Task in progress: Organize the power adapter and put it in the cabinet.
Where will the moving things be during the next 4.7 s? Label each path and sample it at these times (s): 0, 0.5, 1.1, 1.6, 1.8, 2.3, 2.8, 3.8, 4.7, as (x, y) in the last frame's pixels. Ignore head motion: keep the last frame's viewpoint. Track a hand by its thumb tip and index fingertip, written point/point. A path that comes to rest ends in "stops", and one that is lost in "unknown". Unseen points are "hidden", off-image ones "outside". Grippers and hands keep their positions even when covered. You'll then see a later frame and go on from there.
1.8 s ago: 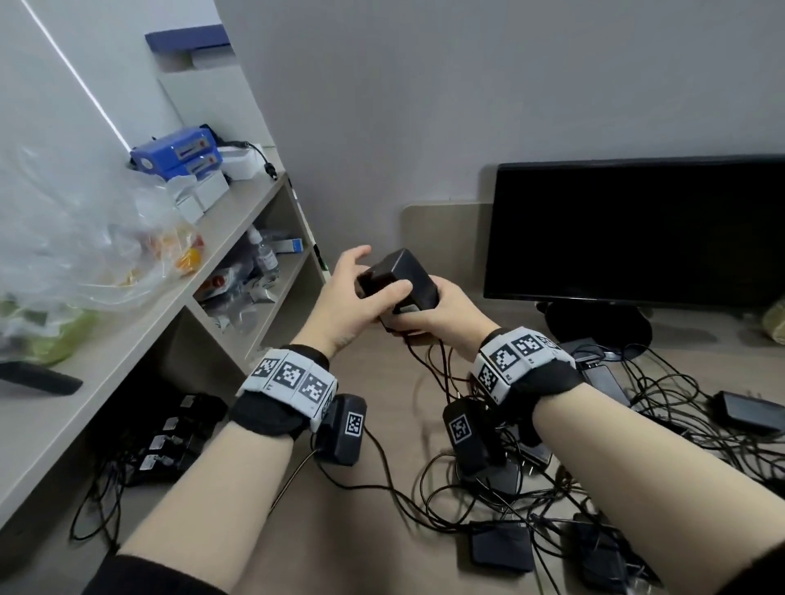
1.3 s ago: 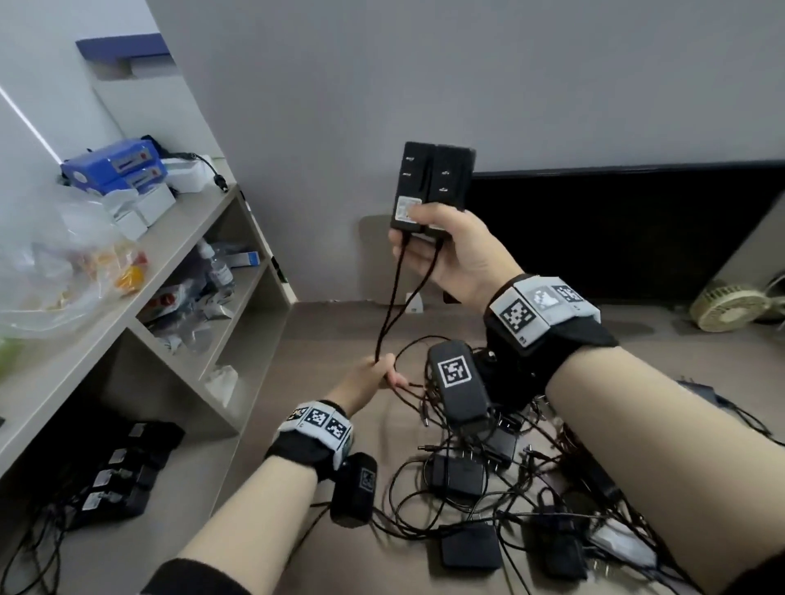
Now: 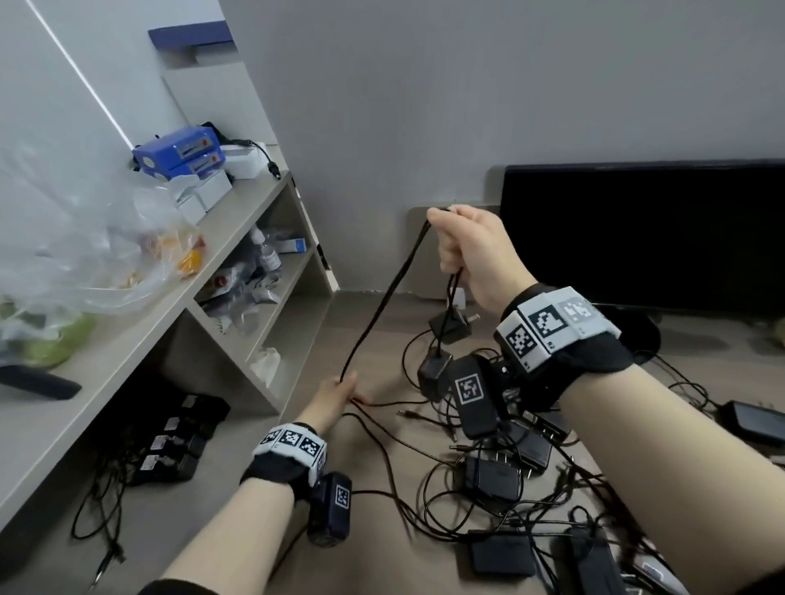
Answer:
pair of black power adapters with cables: (442, 356) (433, 403) (415, 402) (435, 416) (453, 393) (378, 430) (287, 436) (237, 436) (284, 433)
left hand: (359, 371)/(372, 404) (334, 161)/(326, 210) (287, 83)/(287, 138) (321, 288)/(321, 309) (342, 304)/(323, 292) (369, 349)/(360, 332) (299, 401)/(283, 398) (192, 384)/(188, 402) (230, 374)/(225, 393)
right hand: (428, 218)/(460, 231) (369, 290)/(389, 291) (315, 341)/(328, 355) (402, 267)/(427, 300) (398, 272)/(419, 297) (344, 330)/(356, 336) (227, 382)/(238, 399) (271, 463)/(275, 440) (313, 426)/(293, 431)

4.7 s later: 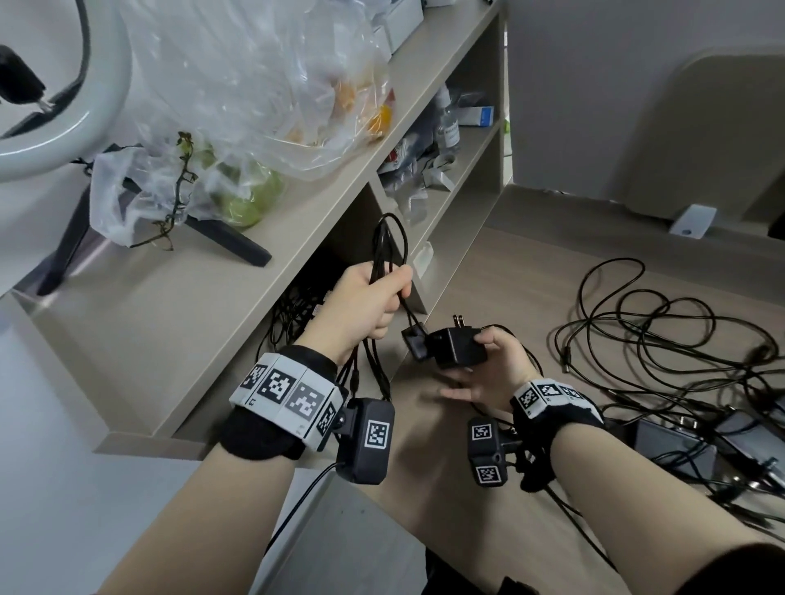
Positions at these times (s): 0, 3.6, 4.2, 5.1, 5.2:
pair of black power adapters with cables: (448, 346) (328, 310) (312, 359) stops
black power adapter with cable: hidden hidden (682, 451) (656, 418) (656, 385)
black power adapter with cable: hidden hidden hidden (760, 426) (779, 410)
left hand: (406, 271)/(402, 294) (350, 300)/(310, 308) (664, 441)/(651, 431) (639, 443)/(635, 390) (636, 415)/(630, 365)
right hand: (471, 342)/(447, 340) (420, 339)/(422, 324) (686, 407)/(698, 408) (736, 432)/(767, 416) (746, 397)/(769, 383)

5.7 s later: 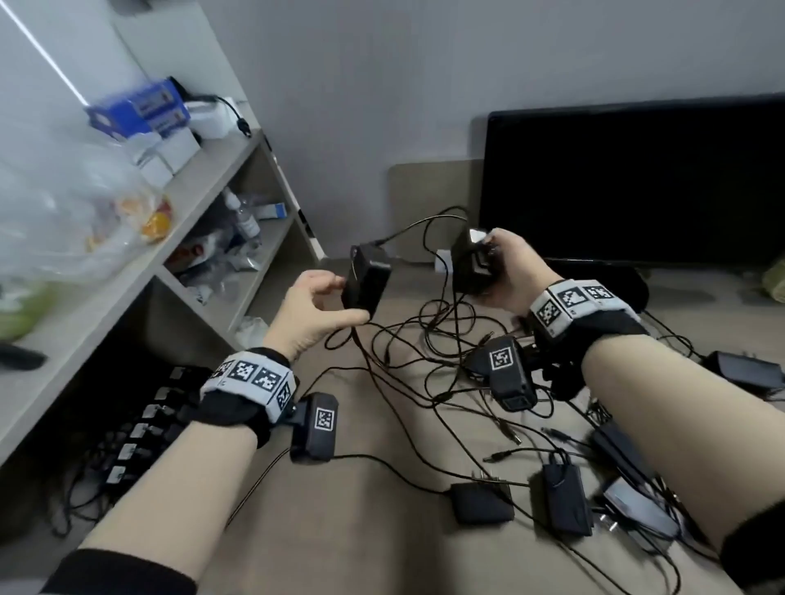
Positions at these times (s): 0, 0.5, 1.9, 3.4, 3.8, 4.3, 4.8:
black power adapter with cable: (367, 280) (372, 391) (412, 356) (447, 268) (430, 355) (421, 390) (432, 351)
black power adapter with cable: (473, 261) (489, 335) (436, 340) (480, 276) (446, 364) (444, 394) (455, 354)
left hand: (367, 315)/(353, 287) (363, 404)/(354, 387) (349, 335)/(341, 324) (318, 314)/(313, 342) (327, 161)/(311, 182) (258, 39)/(268, 78) (441, 314)/(436, 253)
right hand: (476, 246)/(459, 252) (474, 333)/(493, 301) (409, 352)/(407, 353) (462, 199)/(491, 205) (372, 278)/(395, 285) (379, 303)/(398, 339) (395, 271)/(389, 276)

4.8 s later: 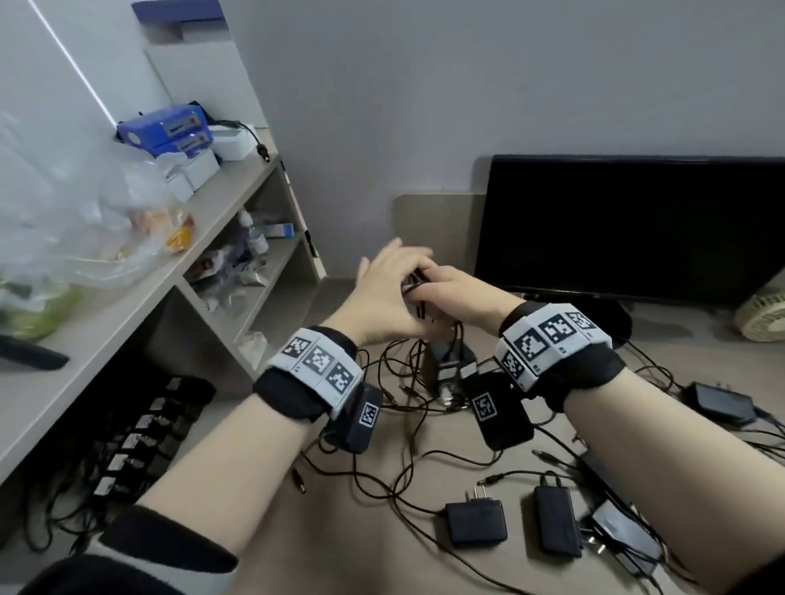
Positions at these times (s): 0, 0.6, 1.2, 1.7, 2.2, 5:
black power adapter with cable: (439, 368) (326, 390) (189, 461) (208, 459) (216, 447) (115, 505)
black power adapter with cable: (460, 372) (340, 377) (211, 440) (230, 426) (238, 417) (133, 472)
left hand: (449, 334)/(445, 278) (323, 368)/(307, 362) (200, 394)/(200, 426) (178, 385)/(179, 409) (181, 385)/(194, 395) (151, 499)/(37, 508)
right hand: (406, 292)/(401, 297) (269, 320)/(283, 318) (228, 372)/(230, 391) (235, 426)/(207, 445) (241, 429)/(218, 443) (216, 471)/(197, 485)

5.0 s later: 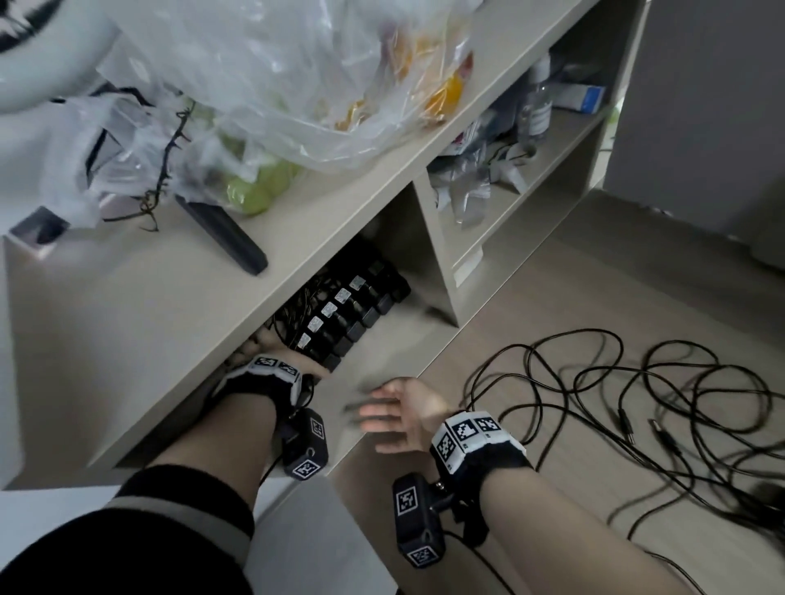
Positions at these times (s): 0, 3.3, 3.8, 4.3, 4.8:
black power adapter with cable: (304, 364) hidden hidden (290, 432) (290, 432)
right hand: (386, 394)/(366, 400) (445, 388)/(433, 391) (496, 380)/(499, 388) outside outside

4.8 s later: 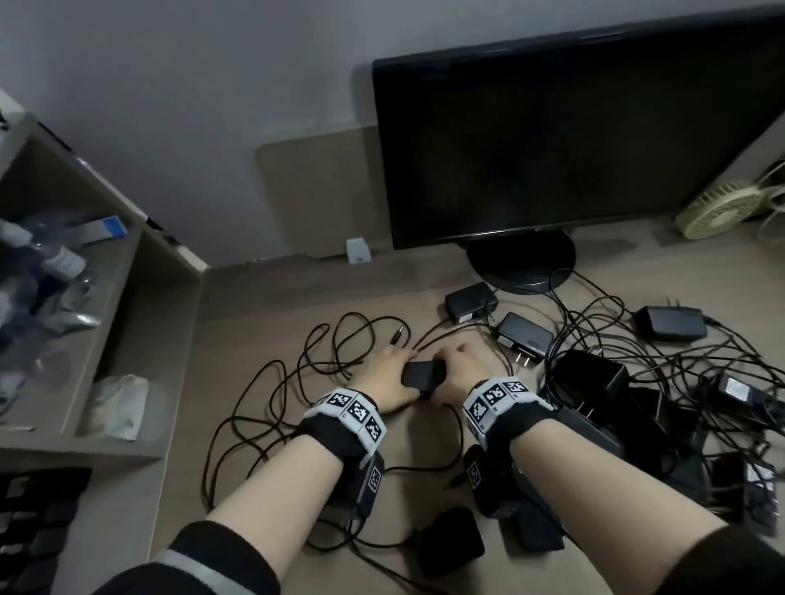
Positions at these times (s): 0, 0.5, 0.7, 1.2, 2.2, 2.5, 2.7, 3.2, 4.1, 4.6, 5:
black power adapter with cable: (423, 375) (438, 349) (466, 327) (483, 327) (426, 386) (419, 354) (472, 293) (282, 482) (324, 457) (302, 538) (373, 430)
black power adapter with cable: (471, 302) (471, 302) (471, 302) (447, 284) (388, 368) (401, 307) (486, 235) (277, 445) (318, 426) (300, 501) (355, 427)
left hand: (417, 392)/(416, 354) (433, 365)/(428, 336) (454, 314)/(444, 292) (453, 301)/(441, 276) (401, 403)/(391, 355) (356, 399)/(360, 396) (248, 367)/(261, 398) (248, 224)/(239, 269) (69, 220)/(47, 265) outside (158, 336)/(132, 319)
right hand: (434, 399)/(436, 366) (430, 333)/(433, 334) (459, 316)/(478, 302) (483, 303)/(484, 307) (394, 330)/(399, 358) (418, 287)/(407, 311) (511, 223)/(469, 247) (325, 300)/(289, 301) (210, 338)/(239, 332) (146, 455)/(131, 456) (290, 299)/(323, 314)

